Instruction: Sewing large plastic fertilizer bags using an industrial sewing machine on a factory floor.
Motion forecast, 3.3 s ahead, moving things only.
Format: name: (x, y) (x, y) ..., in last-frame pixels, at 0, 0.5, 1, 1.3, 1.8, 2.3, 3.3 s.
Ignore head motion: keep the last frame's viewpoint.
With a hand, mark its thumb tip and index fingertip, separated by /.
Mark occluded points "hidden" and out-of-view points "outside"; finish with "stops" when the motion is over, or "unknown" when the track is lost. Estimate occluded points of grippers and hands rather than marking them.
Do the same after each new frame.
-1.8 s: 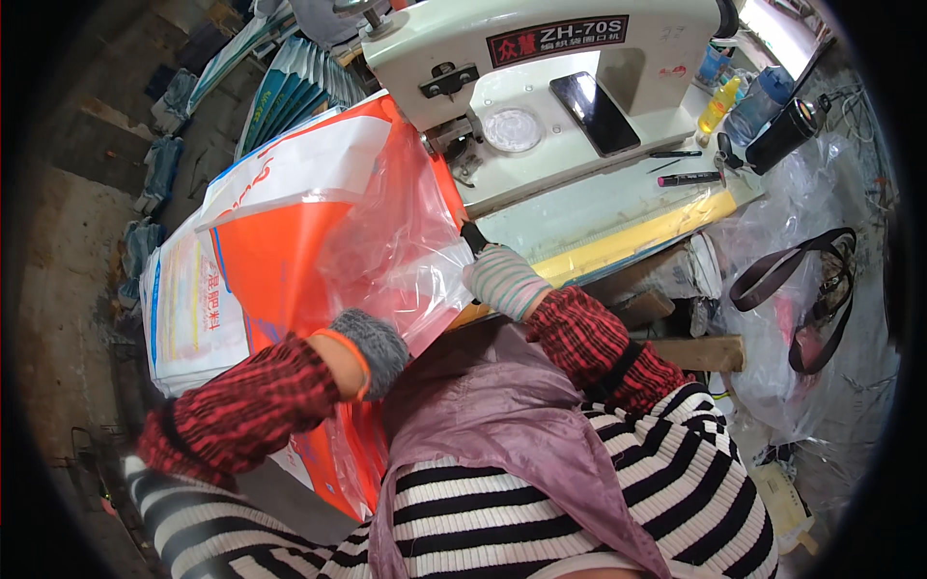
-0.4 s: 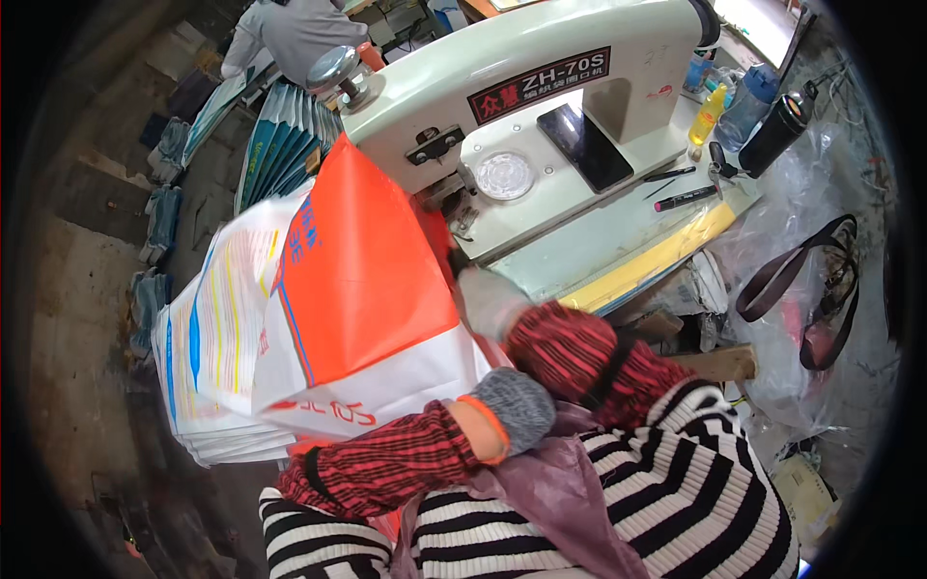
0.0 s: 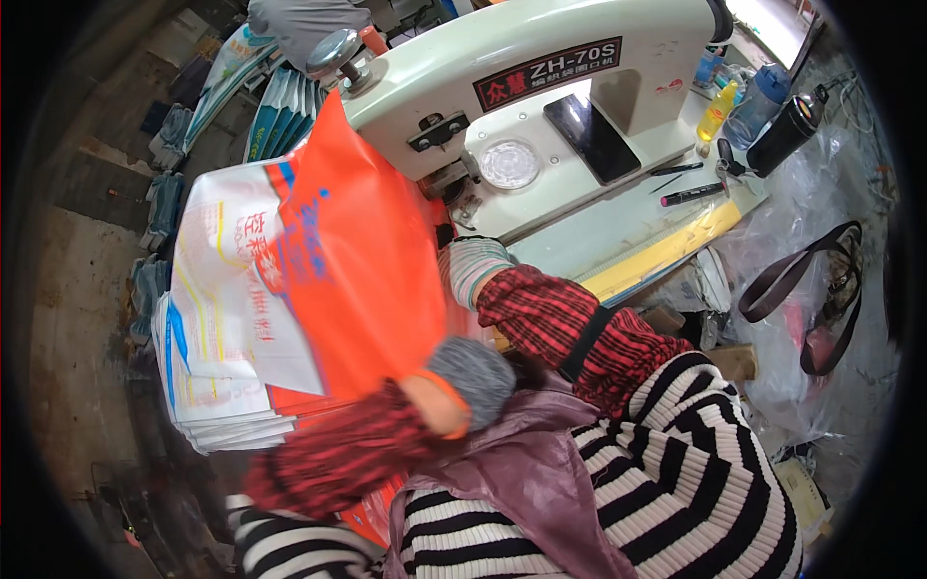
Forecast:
orange and white fertilizer bag with clear liner: (319, 275) (304, 235) (309, 300) (303, 310) (314, 306) (317, 299) (250, 234)
left hand: (487, 385)/(480, 379) (409, 314)/(408, 316) (457, 320)/(451, 313) (439, 350)/(417, 333) (468, 332)/(468, 311) (498, 378)/(479, 354) (448, 266)/(444, 254)
right hand: (454, 274)/(466, 271) (465, 316)/(472, 310) (466, 341)/(473, 322) (478, 368)/(505, 347) (483, 306)/(472, 294) (469, 309)/(482, 314) (419, 263)/(431, 258)

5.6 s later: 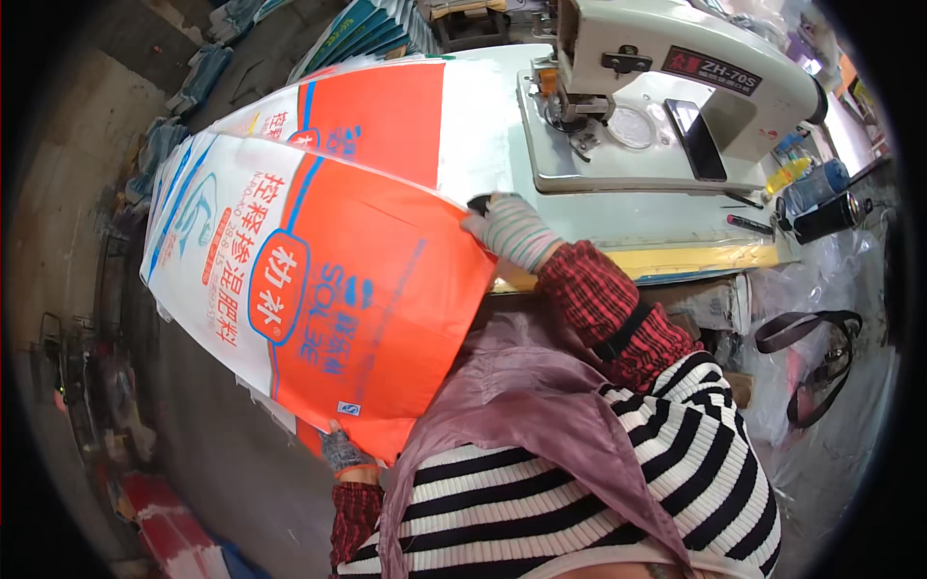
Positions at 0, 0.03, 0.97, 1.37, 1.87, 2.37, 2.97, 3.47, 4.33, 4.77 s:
orange and white fertilizer bag with clear liner: (301, 278) (299, 277) (288, 407) (298, 376) (281, 333) stops
orange and white fertilizer bag with clear liner: (340, 123) (340, 123) (340, 123) (340, 123) (340, 123) (329, 132) (343, 122) (322, 213) (216, 299) (217, 370)
left hand: (328, 417)/(335, 413) (329, 417)/(336, 415) (380, 512)/(376, 516) (365, 465)/(372, 470) (335, 233)/(328, 232) (454, 164)/(447, 173) (352, 164)/(345, 170) (281, 339)/(276, 341) (322, 425)/(319, 408) (394, 357)/(385, 339)
right hand: (461, 224)/(478, 213) (464, 231)/(482, 222) (362, 357)/(377, 361) (405, 335)/(409, 335) (425, 361)/(424, 353) (480, 211)/(480, 212) (503, 214)/(508, 218) (490, 170)/(496, 160) (410, 132)/(387, 110) (414, 267)/(400, 259)

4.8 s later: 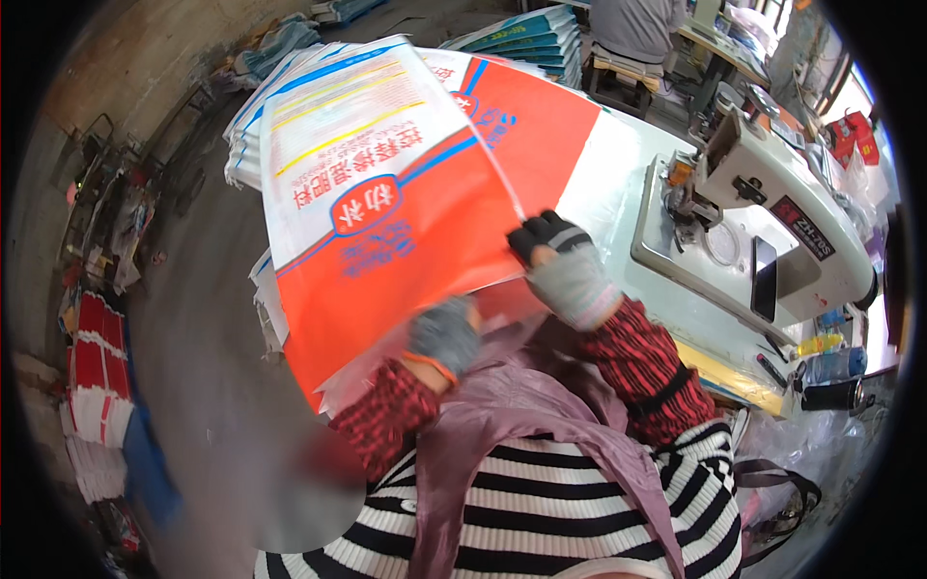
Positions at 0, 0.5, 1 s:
orange and white fertilizer bag with clear liner: (374, 210) (380, 182) (396, 183)
left hand: (460, 319)/(460, 300) (266, 319)/(278, 313) (203, 281)/(225, 267)
right hand: (535, 253)/(527, 240) (562, 282)/(545, 254) (571, 302)/(558, 279)

